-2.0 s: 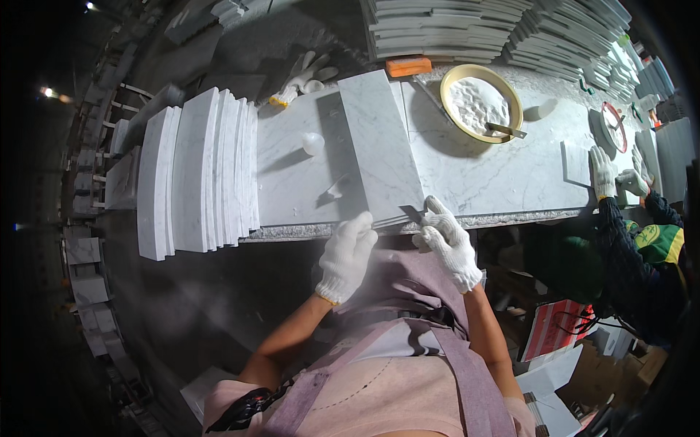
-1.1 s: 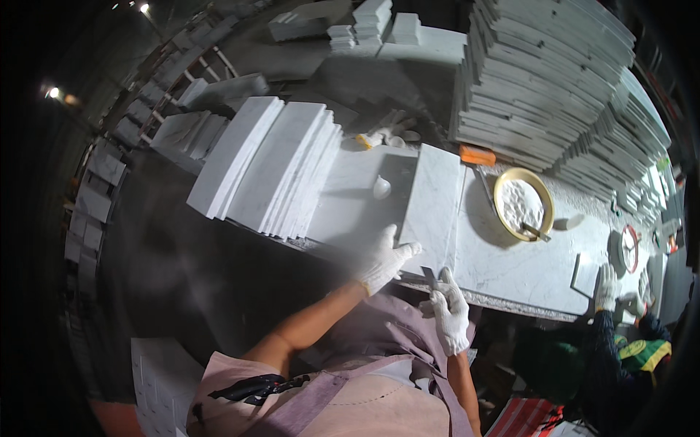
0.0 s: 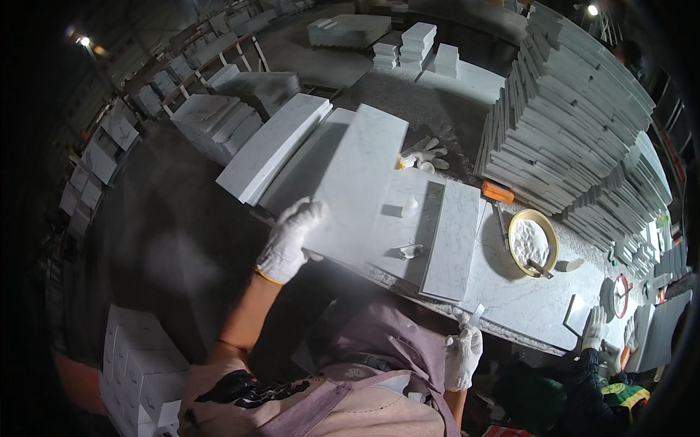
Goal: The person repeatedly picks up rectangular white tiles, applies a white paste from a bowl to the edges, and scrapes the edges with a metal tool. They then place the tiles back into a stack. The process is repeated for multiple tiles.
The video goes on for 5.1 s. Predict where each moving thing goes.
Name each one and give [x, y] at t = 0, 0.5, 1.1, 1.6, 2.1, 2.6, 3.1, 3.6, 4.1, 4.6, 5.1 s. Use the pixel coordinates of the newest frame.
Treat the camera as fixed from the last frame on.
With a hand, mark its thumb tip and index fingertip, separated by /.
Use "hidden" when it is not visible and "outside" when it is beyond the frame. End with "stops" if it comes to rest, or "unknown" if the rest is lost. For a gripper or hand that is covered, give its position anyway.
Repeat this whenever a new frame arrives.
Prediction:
rectangular white marble tile: [355, 184] [328, 166] [332, 160] stops
flat metal scraper blade: [476, 316] [460, 317] [427, 290] hidden hidden hidden [472, 332] [480, 337] [486, 325] [476, 302] [450, 287]
left hand: [317, 202]/[323, 210] [288, 172]/[293, 175] [247, 198]/[250, 195] [273, 201]/[265, 185] [327, 187]/[336, 168] [363, 222]/[374, 202] [469, 237]/[475, 215] [453, 321]/[474, 297] [413, 327]/[420, 319] [422, 291]/[423, 272] [424, 284]/[419, 259]
right hand: [469, 329]/[463, 327] [452, 331]/[448, 328] [445, 307]/[446, 297] [391, 376]/[394, 367] [402, 393]/[401, 387] [448, 370]/[449, 360] [471, 347]/[467, 343] [478, 349]/[472, 345] [475, 339]/[471, 333] [470, 316]/[469, 310] [451, 304]/[454, 297]

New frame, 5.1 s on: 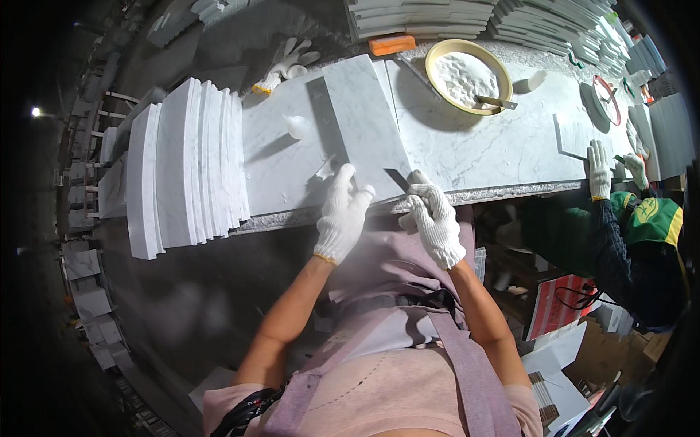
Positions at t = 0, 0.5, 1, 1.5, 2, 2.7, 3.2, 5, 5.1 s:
rectangular white marble tile: [366, 129] [362, 130] [392, 155] [460, 195] [463, 209] [450, 204] [450, 206] [446, 210] [446, 210]
flat metal scraper blade: [398, 180] [423, 204] [471, 182] [461, 204] [479, 186] [499, 165] [503, 96] [489, 132] [489, 133]
left hand: [368, 193]/[348, 169] [353, 170]/[331, 162] [372, 199]/[374, 187] [417, 252]/[413, 239] [458, 165]/[448, 134] [431, 154]/[422, 135] [420, 148]/[423, 136] stops
right hand: [411, 199]/[410, 188] [429, 220]/[424, 212] [470, 204]/[461, 195] [464, 216]/[465, 209] [454, 230]/[454, 219] [497, 182]/[493, 177] [507, 113]/[506, 107] [496, 153]/[493, 143] [497, 151]/[496, 140]

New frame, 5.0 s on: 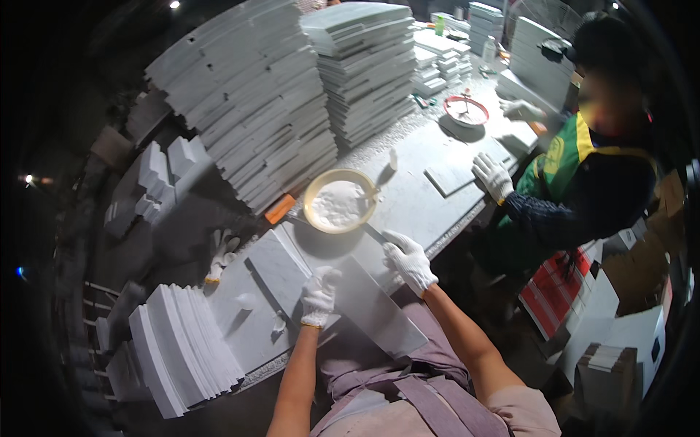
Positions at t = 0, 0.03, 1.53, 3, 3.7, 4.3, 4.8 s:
flat metal scraper blade: [373, 233] [374, 233] [344, 221] [372, 250] [371, 244] [356, 211] hidden
right hand: [385, 244]/[383, 237] [385, 242]/[384, 234] [356, 218]/[354, 212] [391, 255]/[387, 244] [395, 251]/[389, 235] [368, 204]/[366, 200] [299, 239]/[289, 215]

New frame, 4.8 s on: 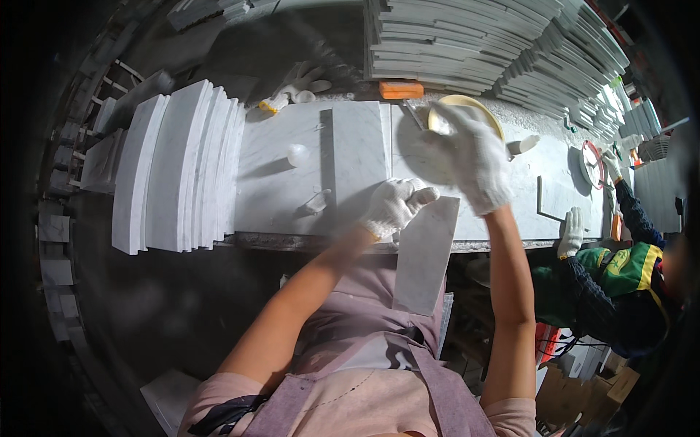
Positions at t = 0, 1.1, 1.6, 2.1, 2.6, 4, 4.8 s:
small translucent squeeze bottle: [296, 155] [483, 230] [478, 232] [475, 225] [474, 221] [475, 222] [484, 220]
left hand: [418, 195]/[410, 197] [420, 193]/[414, 193] [426, 190]/[424, 187] stops
right hand: [428, 141]/[436, 110] [477, 246]/[488, 217] [487, 236]/[490, 220] [482, 227]/[487, 212] [481, 225]/[484, 212] [482, 222]/[485, 212] [493, 223]/[494, 208]

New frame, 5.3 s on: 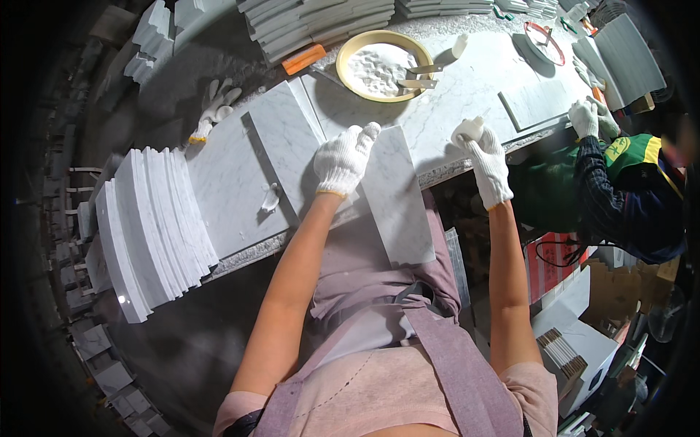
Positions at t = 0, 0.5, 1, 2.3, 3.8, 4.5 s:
flat metal scraper blade: [417, 83] [417, 83] [415, 84] [414, 107] [419, 132] hidden
small translucent squeeze bottle: [468, 131] [457, 106] hidden [461, 104] stops
left hand: [375, 127]/[360, 142] [372, 129]/[358, 141] [365, 137]/[358, 143] stops
right hand: [461, 136]/[465, 126] [450, 113]/[469, 100] [422, 92]/[427, 71] [434, 112]/[431, 107] [441, 144]/[441, 133] [405, 84]/[403, 78]

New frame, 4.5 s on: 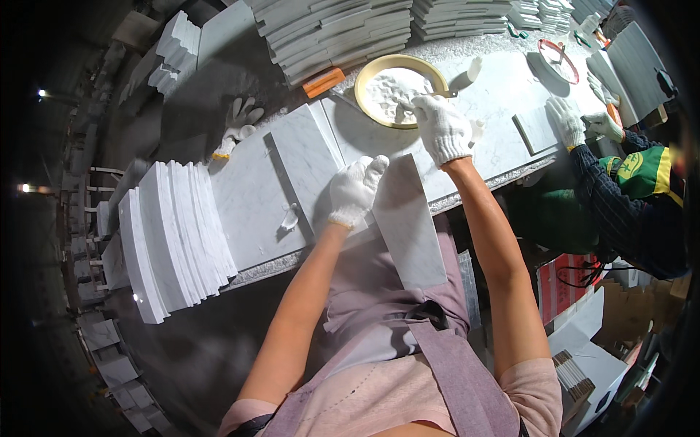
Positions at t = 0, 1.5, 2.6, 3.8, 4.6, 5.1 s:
small translucent squeeze bottle: [477, 129] [444, 178] [440, 174] [439, 173] [455, 163] [453, 137]
right hand: [421, 110]/[419, 103] [449, 180]/[450, 162] [444, 171]/[445, 157] [442, 172]/[445, 158] [448, 173]/[452, 158] [443, 146]/[459, 129]

